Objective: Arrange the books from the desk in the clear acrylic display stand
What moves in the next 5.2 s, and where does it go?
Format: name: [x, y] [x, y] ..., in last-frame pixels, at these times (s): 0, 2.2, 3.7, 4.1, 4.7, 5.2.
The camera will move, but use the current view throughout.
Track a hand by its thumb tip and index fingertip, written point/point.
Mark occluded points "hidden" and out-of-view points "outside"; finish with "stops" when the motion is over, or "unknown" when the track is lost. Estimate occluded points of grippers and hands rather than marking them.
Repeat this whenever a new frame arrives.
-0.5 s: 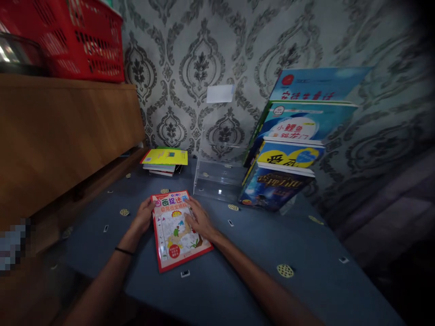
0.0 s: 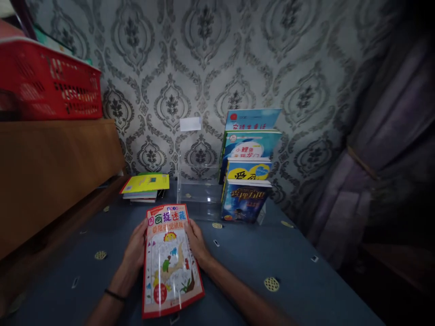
red-bordered picture puzzle book: [171, 255] [177, 259] [173, 247] [175, 245] [177, 243] [185, 241]
left hand: [153, 220]/[155, 219] [160, 259]/[160, 239] [143, 243]/[160, 230] [141, 241]/[158, 231] [150, 227]/[160, 223] [165, 229]/[173, 226]
right hand: [185, 220]/[179, 223] [195, 259]/[193, 245] [195, 252]/[190, 244] [195, 251]/[191, 241] [200, 240]/[194, 241] [206, 241]/[199, 238]

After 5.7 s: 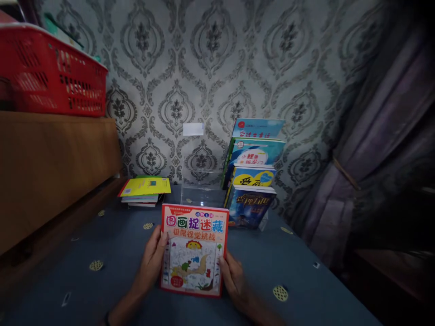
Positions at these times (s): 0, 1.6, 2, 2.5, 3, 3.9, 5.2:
red-bordered picture puzzle book: [194, 253] [210, 119] [207, 125] [203, 133] [203, 136] [205, 144] [205, 144]
left hand: [166, 232]/[170, 228] [189, 121]/[191, 115] [191, 129]/[190, 120] [190, 135]/[189, 125] [191, 139]/[190, 129] [193, 147]/[194, 139] unknown
right hand: [218, 256]/[207, 253] [230, 122]/[229, 119] [227, 127]/[226, 122] [224, 134]/[222, 128] [216, 140]/[220, 131] [217, 148]/[219, 135] [201, 157]/[206, 161]

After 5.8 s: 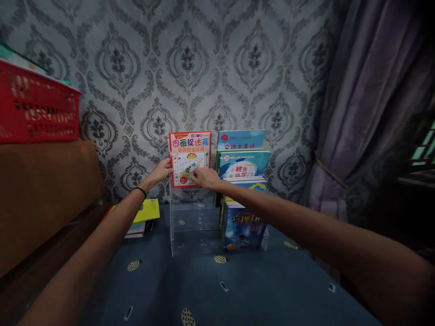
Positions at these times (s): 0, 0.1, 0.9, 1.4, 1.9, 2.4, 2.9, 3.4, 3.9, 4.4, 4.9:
yellow math workbook: [145, 210] [145, 210] [145, 210] [145, 210] [145, 210] [145, 210] [145, 210] [145, 210] [145, 210] [145, 210] [126, 218]
left hand: [177, 172]/[179, 162] [177, 172]/[179, 162] [177, 171]/[176, 163] [176, 168]/[174, 167] [175, 167]/[174, 168] [175, 167]/[175, 169] [175, 167]/[176, 168] [175, 167]/[175, 170] [175, 166]/[172, 171] [140, 198]/[138, 198] [132, 231]/[134, 217]
right hand: [189, 175]/[195, 178] [191, 175]/[195, 178] [195, 177]/[194, 176] [188, 198]/[184, 198] [191, 210]/[186, 210] [193, 213]/[189, 213] [196, 214]/[191, 215] [196, 216]/[192, 218] [197, 220]/[193, 222] [186, 273]/[178, 272] [173, 299]/[166, 300]

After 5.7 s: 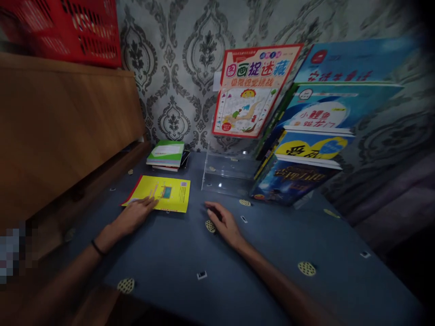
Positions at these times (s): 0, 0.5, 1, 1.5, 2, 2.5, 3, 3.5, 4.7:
yellow math workbook: [159, 193] [198, 250] [198, 249] [191, 245] [190, 241] [192, 238] [196, 241] [198, 242] [216, 262]
left hand: [148, 208]/[159, 202] [187, 274]/[194, 254] [172, 211]/[185, 207] [174, 203]/[184, 206] [174, 194]/[182, 195] [173, 193]/[180, 192] [175, 199]/[181, 198] [176, 202]/[181, 202] [234, 245]/[244, 243]
right hand: [208, 210]/[203, 204] [200, 235]/[192, 226] [198, 237]/[189, 228] [154, 268]/[140, 260] [162, 238]/[155, 227] [171, 219]/[165, 213] [181, 221]/[178, 214] [223, 235]/[213, 228] [245, 219]/[233, 225]

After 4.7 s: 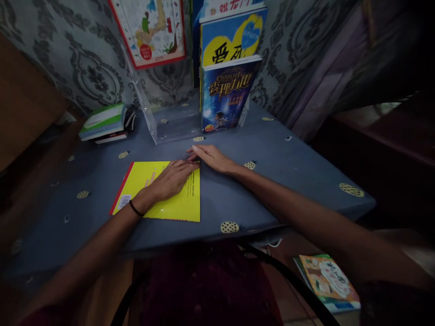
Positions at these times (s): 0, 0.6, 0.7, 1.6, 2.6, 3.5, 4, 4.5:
left hand: [190, 175]/[200, 170] [181, 241]/[203, 228] [180, 246]/[201, 232] [159, 236]/[172, 222] [177, 192]/[179, 171] [152, 197]/[158, 176] [143, 174]/[147, 161] [141, 175]/[146, 163]
right hand: [190, 147]/[187, 161] [187, 155]/[188, 164] [186, 157]/[188, 165] [166, 199]/[155, 188] [188, 179]/[180, 168] [192, 179]/[178, 169] [165, 194]/[151, 187] [165, 184]/[153, 172]

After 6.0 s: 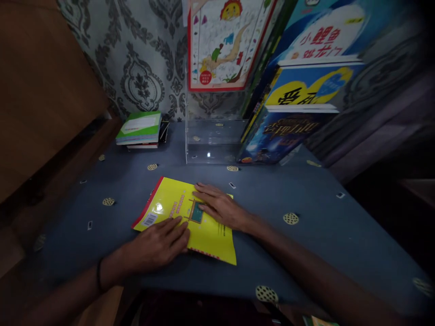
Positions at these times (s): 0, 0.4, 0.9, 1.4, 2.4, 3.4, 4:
yellow math workbook: [189, 215] [193, 206] [188, 192] [181, 219] stops
left hand: [183, 247]/[190, 234] [178, 215]/[172, 229] [154, 186]/[160, 191] [150, 212]/[148, 209] [147, 206]/[154, 197] [152, 201]/[155, 197] [197, 193]/[201, 183]
right hand: [198, 206]/[189, 195] [214, 190]/[201, 202] [218, 200]/[205, 194] [199, 214]/[196, 192] [131, 213]/[133, 190] [193, 177]/[186, 170] [195, 174]/[189, 167]

